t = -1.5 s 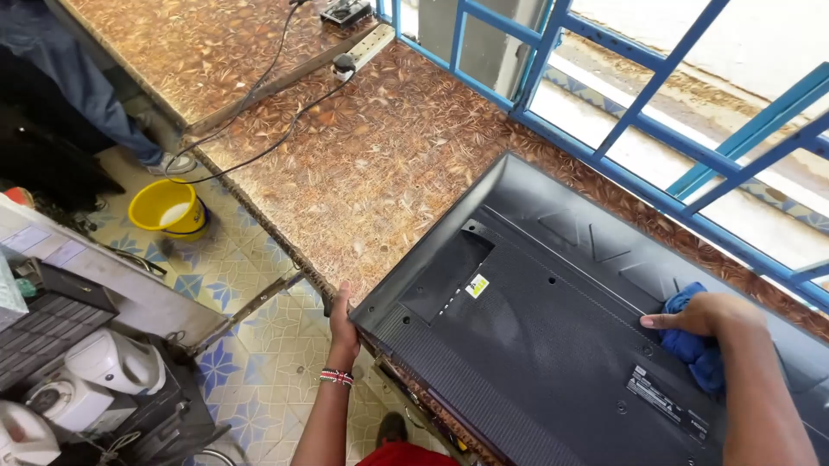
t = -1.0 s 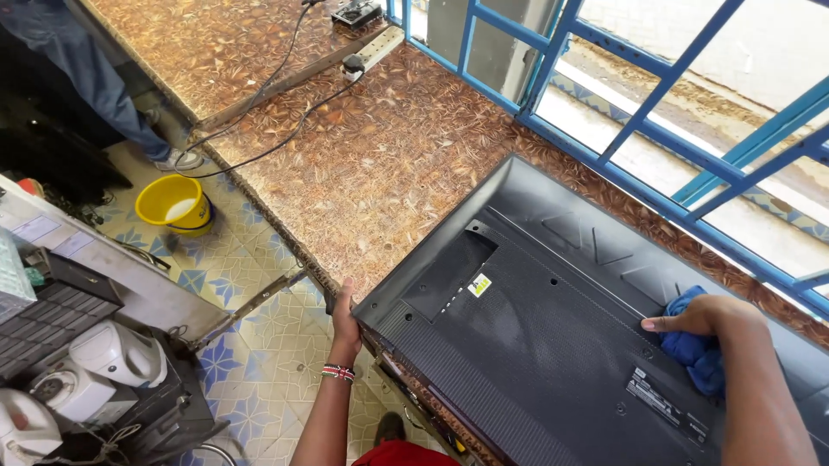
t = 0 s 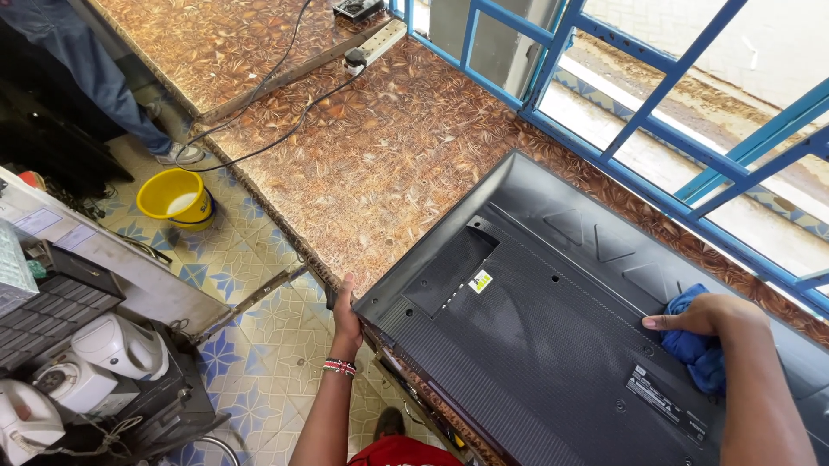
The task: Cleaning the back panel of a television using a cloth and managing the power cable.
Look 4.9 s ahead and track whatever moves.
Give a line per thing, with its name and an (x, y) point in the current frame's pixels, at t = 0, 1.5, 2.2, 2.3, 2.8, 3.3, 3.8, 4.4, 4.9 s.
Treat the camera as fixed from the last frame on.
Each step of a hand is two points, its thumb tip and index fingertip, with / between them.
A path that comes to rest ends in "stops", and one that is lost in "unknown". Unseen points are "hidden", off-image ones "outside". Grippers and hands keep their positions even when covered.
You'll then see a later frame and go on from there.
right hand: (638, 319)/(696, 321) (639, 320)/(697, 314) (639, 319)/(699, 311) (638, 319)/(697, 313) (639, 318)/(697, 313) (637, 319)/(699, 313) (637, 321)/(694, 316) (634, 321)/(691, 350) (645, 307)/(697, 330)

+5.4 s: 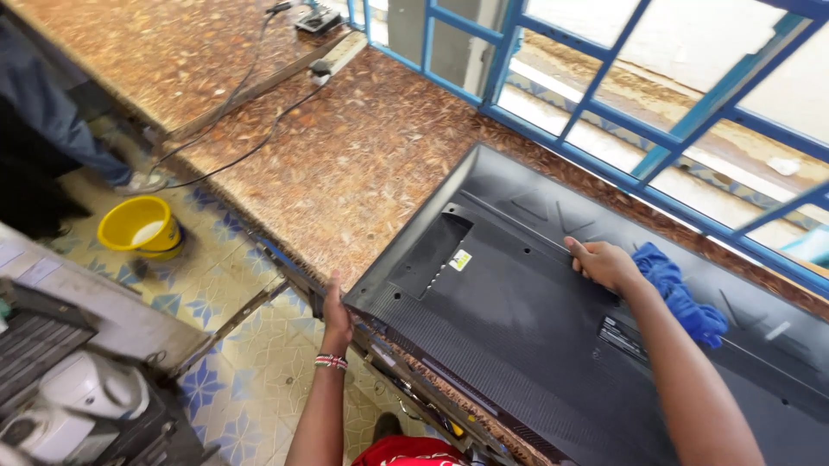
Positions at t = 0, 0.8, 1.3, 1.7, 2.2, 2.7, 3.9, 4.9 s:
blue cloth: (677, 295) (752, 334) outside (820, 350) (804, 407) (529, 336) (651, 357) outside
left hand: (334, 266)/(341, 275) (335, 276)/(354, 280) (386, 272)/(385, 279) (361, 275)/(374, 273) (347, 279)/(344, 275) (351, 275)/(346, 269) (341, 285)/(365, 273) (372, 294)/(351, 278)
right hand: (566, 238)/(573, 269) (787, 378)/(800, 364) outside outside (761, 398)/(782, 375) (505, 368)/(499, 328) (630, 389)/(648, 361) outside

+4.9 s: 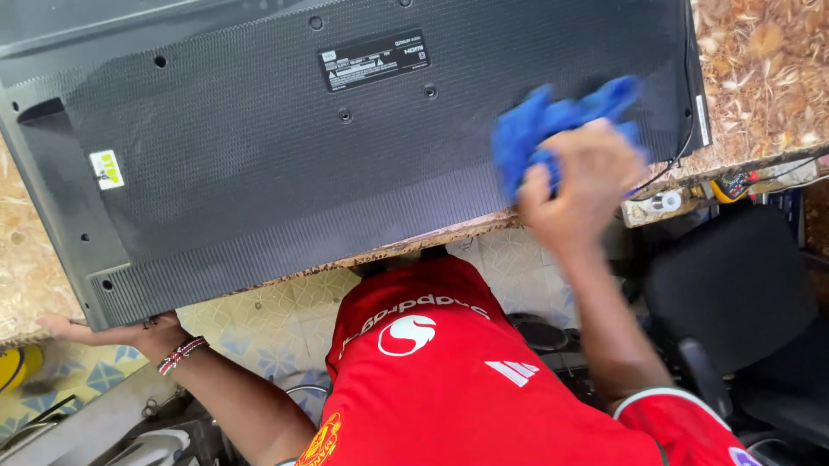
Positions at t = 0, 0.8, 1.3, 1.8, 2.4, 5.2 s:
blue cloth: (551, 132) hidden hidden hidden (586, 104) outside
black power cable: (688, 97) (688, 97) (688, 97) (688, 97) (688, 97) (661, 108)
left hand: (47, 328)/(42, 310) (28, 320)/(41, 297) (5, 330)/(49, 309) (21, 325)/(37, 305) (12, 354)/(50, 304) outside/(55, 300)

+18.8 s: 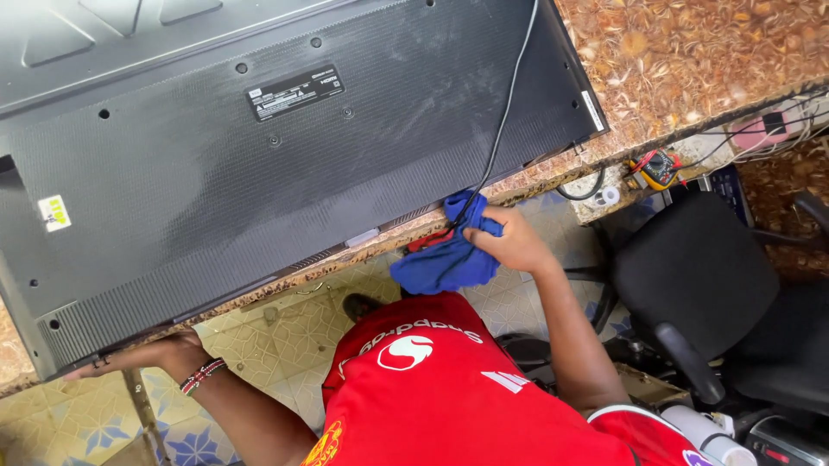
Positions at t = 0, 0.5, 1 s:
blue cloth: (453, 251) (439, 260) (461, 233)
black power cable: (508, 104) (510, 97) (552, 67)
right hand: (462, 233)/(464, 231) (451, 234)/(449, 210) (467, 217)/(479, 227)

